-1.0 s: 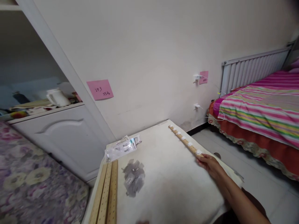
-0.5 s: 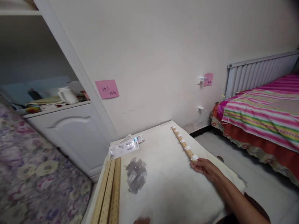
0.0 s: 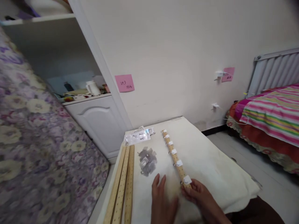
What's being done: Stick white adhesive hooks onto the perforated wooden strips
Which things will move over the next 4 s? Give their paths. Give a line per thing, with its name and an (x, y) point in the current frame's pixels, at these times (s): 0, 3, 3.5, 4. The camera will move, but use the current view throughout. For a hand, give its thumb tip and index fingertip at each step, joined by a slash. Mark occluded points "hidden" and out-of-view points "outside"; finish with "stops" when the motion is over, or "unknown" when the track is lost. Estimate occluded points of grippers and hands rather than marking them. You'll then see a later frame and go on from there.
bunch of white adhesive hooks: (174, 152) (160, 176) (157, 181) (157, 181)
left hand: (172, 196)/(164, 179) (159, 182)/(160, 173) (138, 208)/(141, 200) (120, 219)/(123, 210)

